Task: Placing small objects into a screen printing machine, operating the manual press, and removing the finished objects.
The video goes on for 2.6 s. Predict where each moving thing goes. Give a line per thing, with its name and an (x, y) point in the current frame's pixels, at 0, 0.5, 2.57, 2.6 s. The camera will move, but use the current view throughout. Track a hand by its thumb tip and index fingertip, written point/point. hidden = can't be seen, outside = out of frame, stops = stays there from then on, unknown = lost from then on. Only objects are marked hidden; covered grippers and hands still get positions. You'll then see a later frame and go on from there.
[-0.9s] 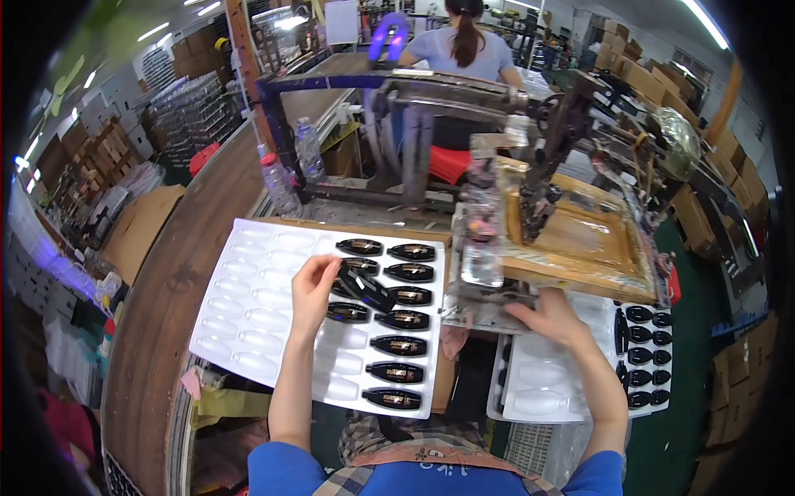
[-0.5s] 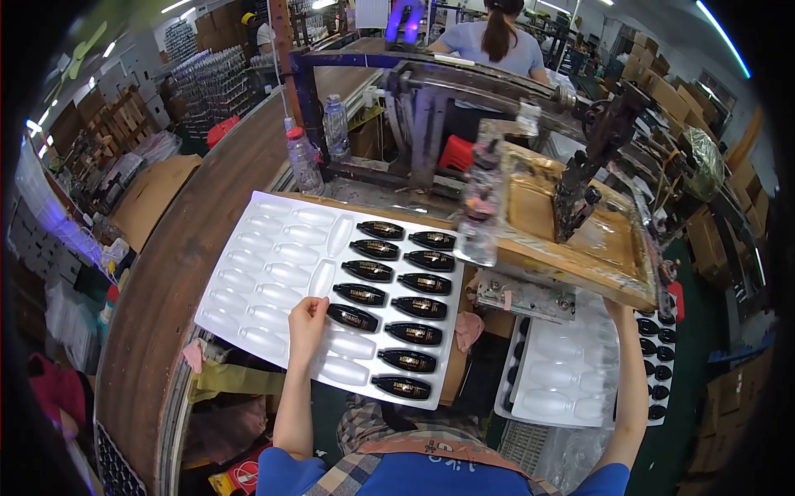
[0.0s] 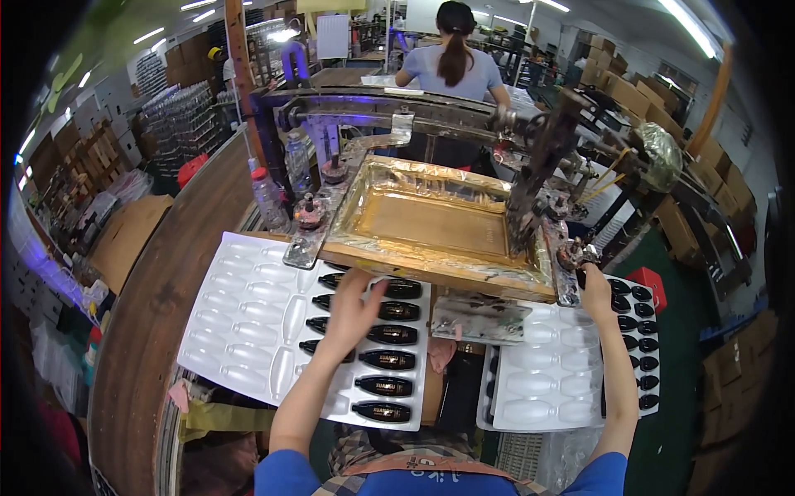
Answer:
left hand: (379, 287)/(377, 275) (422, 230)/(428, 222) (409, 247)/(413, 234) (405, 247)/(408, 235)
right hand: (578, 286)/(586, 268) (501, 310)/(510, 281) (522, 308)/(522, 284) (508, 306)/(511, 282)

